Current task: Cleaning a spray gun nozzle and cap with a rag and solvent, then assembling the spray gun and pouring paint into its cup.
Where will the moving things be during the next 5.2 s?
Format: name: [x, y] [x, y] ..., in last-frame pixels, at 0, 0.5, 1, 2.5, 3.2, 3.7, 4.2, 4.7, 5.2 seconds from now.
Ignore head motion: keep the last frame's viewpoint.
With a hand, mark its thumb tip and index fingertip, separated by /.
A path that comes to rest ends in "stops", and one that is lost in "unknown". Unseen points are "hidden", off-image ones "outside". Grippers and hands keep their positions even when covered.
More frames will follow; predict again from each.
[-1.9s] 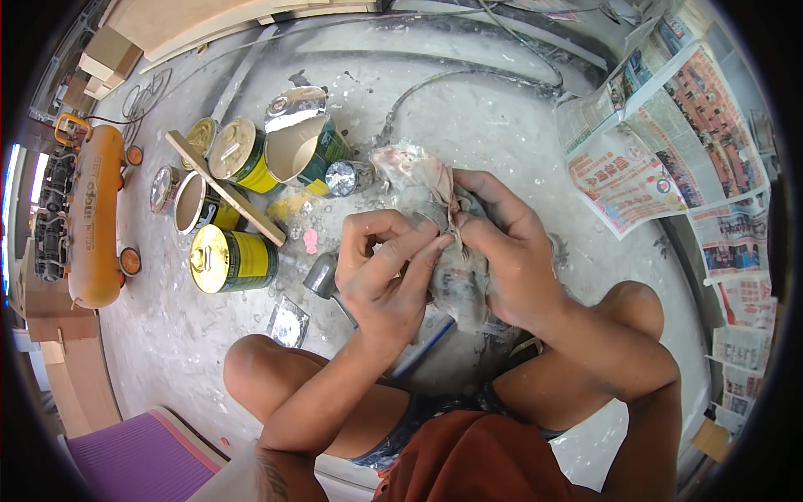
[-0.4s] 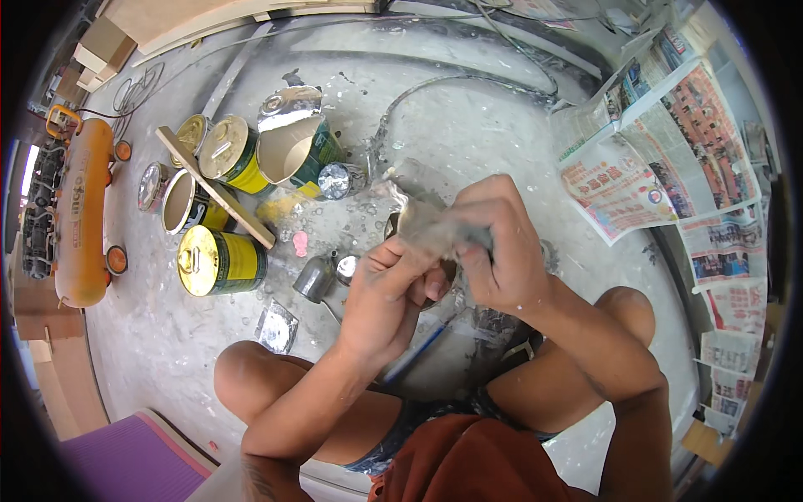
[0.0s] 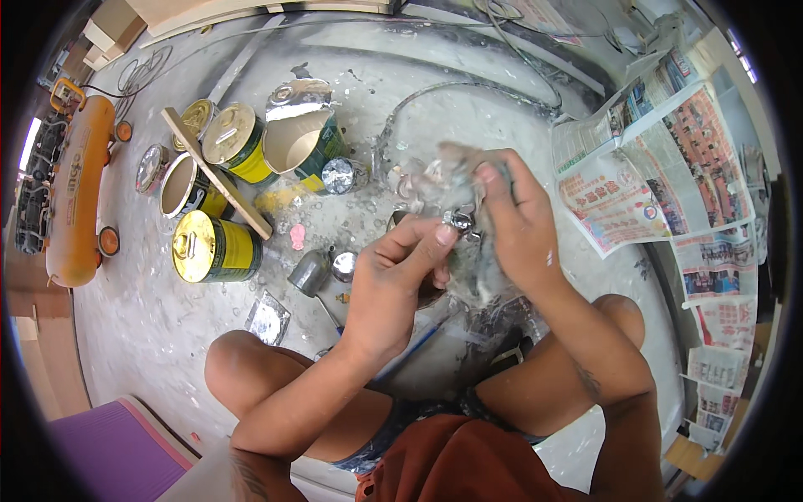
paint-stained grey-green rag: [467, 213] [431, 211] [422, 218] [450, 214] [460, 222] [458, 227] [521, 174] [442, 201] [501, 188]
chrome spray gun air cap: [458, 222] hidden hidden hidden [455, 248] [462, 256] [440, 228] [450, 228] [433, 225]
left hand: [447, 228]/[455, 230] [433, 229]/[445, 235] [426, 237]/[441, 232] [420, 227]/[438, 236] [443, 240]/[450, 238] [453, 248]/[451, 247] [412, 220]/[443, 229] [446, 234]/[458, 236] [407, 209]/[433, 237]
right hand: [473, 179]/[467, 167] [465, 220]/[435, 176] [469, 226]/[428, 182] [455, 211]/[455, 193] [472, 232]/[450, 204] [482, 229]/[467, 204] [552, 187]/[531, 146] [460, 205]/[454, 203] [517, 198]/[484, 158]

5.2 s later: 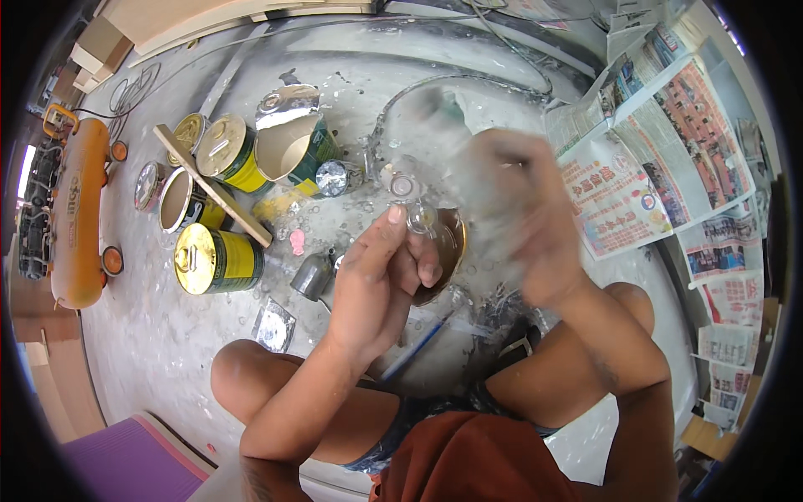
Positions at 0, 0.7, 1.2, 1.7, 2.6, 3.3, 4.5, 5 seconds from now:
paint-stained grey-green rag: [483, 176] [416, 213] [441, 193] [417, 198] [485, 214] [503, 206] [481, 211] [487, 209]
chrome spray gun air cap: [419, 220] [421, 223] [422, 225] [431, 236] [495, 423] [432, 233] [491, 372] [429, 258]
left hand: [391, 206]/[421, 232] [412, 226]/[428, 222] [401, 209]/[427, 222] [410, 217]/[436, 230] [423, 398]/[480, 375] [434, 255]/[413, 200] [453, 378]/[459, 356] [451, 286]/[409, 232]
right hand: [500, 185]/[464, 148] [446, 234]/[429, 206] [466, 218]/[453, 160] [423, 210]/[426, 178] [515, 154]/[485, 166] [534, 128]/[490, 130] [505, 138]/[465, 145] [515, 138]/[471, 139]

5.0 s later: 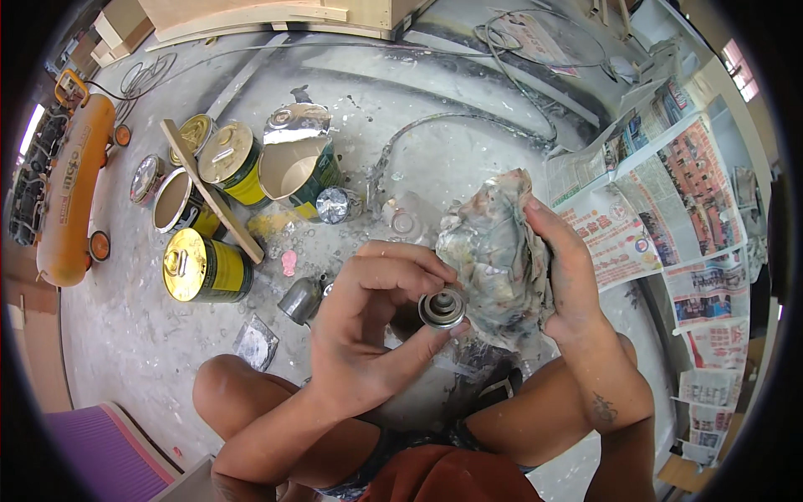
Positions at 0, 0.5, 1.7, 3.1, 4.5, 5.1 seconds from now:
paint-stained grey-green rag: [496, 261] [501, 254] [461, 277] [456, 295] [489, 326] [462, 310]
chrome spray gun air cap: [442, 307] [447, 299] [438, 271] [431, 264] [449, 262] [434, 273]
left hand: [457, 334]/[428, 283] [457, 327]/[440, 273] [437, 288]/[436, 255] [428, 278]/[427, 247] [430, 296]/[445, 274] [425, 280]/[433, 255]
right hand: [531, 196]/[488, 191] [543, 201]/[498, 192] [467, 288]/[458, 270] [460, 278]/[456, 258] [458, 270]/[457, 261] [451, 289]/[457, 258]

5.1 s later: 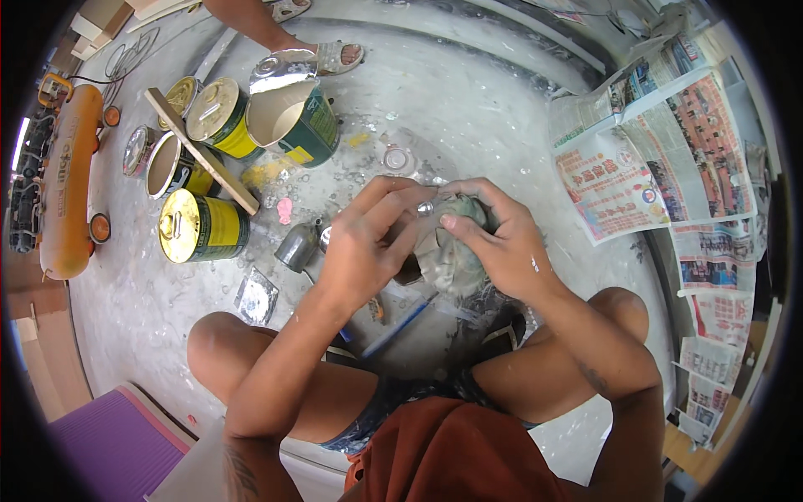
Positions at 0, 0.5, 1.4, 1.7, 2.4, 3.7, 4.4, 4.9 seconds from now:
paint-stained grey-green rag: [457, 248] [448, 244] [529, 236] [529, 237] [522, 253] [505, 251] [498, 256] [493, 260]
chrome spray gun air cap: [425, 208] [424, 225] [411, 202] [410, 217] [407, 227] [408, 287] hidden hidden
left hand: [416, 217]/[424, 189] [414, 228]/[422, 213] [409, 228]/[393, 173] [401, 251]/[394, 181] [388, 266]/[396, 191] [377, 317]/[408, 259] outside [151, 467]/outside
right hand: [444, 226]/[450, 193] [459, 233]/[452, 220] [551, 190]/[508, 156] [552, 210]/[507, 175] [545, 231]/[497, 191] [531, 226]/[486, 191] unknown

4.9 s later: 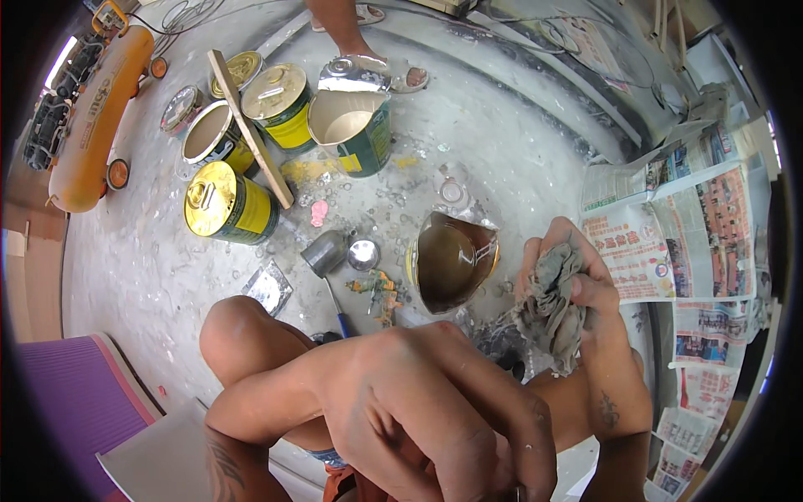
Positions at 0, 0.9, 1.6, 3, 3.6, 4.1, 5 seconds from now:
paint-stained grey-green rag: [550, 304] [575, 253] [524, 261] [508, 261] [525, 248] [488, 255] [499, 257]
chrome spray gun air cap: hidden [476, 228] [501, 251] hidden hidden hidden hidden
left hand: outside [448, 231]/[466, 191] [493, 266]/[493, 240] [492, 244]/[501, 243] [501, 254]/[503, 235] [479, 235]/[484, 220] [495, 252]/[499, 226]
right hand: [572, 287]/[538, 251] [593, 237]/[595, 202] [526, 279]/[520, 249] [502, 243]/[520, 228] [520, 222]/[538, 232] [483, 253]/[507, 210] [509, 209]/[523, 223]

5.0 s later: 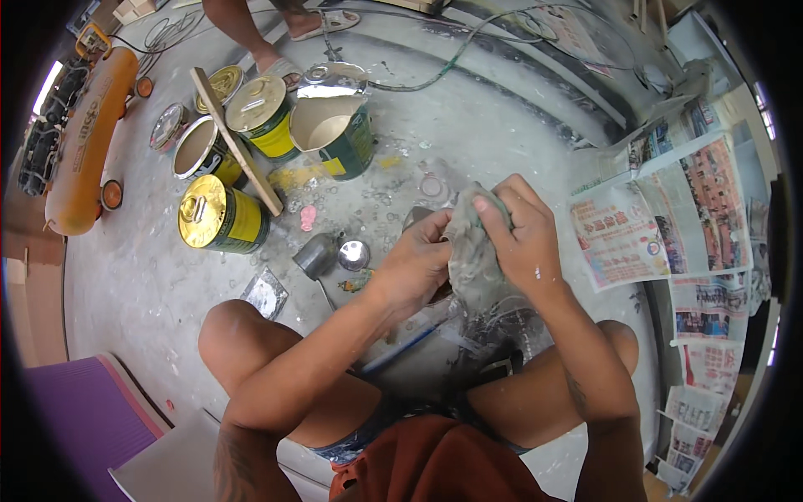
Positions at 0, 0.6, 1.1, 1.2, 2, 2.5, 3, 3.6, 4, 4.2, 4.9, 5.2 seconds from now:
paint-stained grey-green rag: [477, 245] [495, 226] [466, 236] [483, 221] [512, 218] [480, 243] [530, 221] [453, 250] [471, 227] [493, 213] [541, 234] [485, 292]
chrome spray gun air cap: hidden [466, 215] [469, 218] [469, 218] [473, 223] [473, 220] [473, 217] [457, 229] [448, 236] [434, 234] [442, 241] hidden
left hand: [472, 240]/[476, 214] [458, 223]/[469, 214] [454, 220]/[470, 216] [453, 214]/[467, 209] [466, 231]/[468, 223] [454, 246]/[473, 228] [460, 225]/[466, 224] [450, 244]/[465, 229] [434, 227]/[445, 230] [420, 222]/[436, 226] [432, 219]/[443, 225] [363, 169]/[372, 160]
right hand: [482, 197]/[499, 209] [522, 202]/[517, 172] [478, 198]/[489, 201] [505, 174]/[500, 178] [536, 162]/[506, 167] [487, 191]/[470, 199] [542, 179]/[510, 162] [459, 212]/[447, 194] [489, 175]/[469, 167] [526, 158]/[493, 152] [555, 163]/[541, 176] [471, 261]/[461, 266]

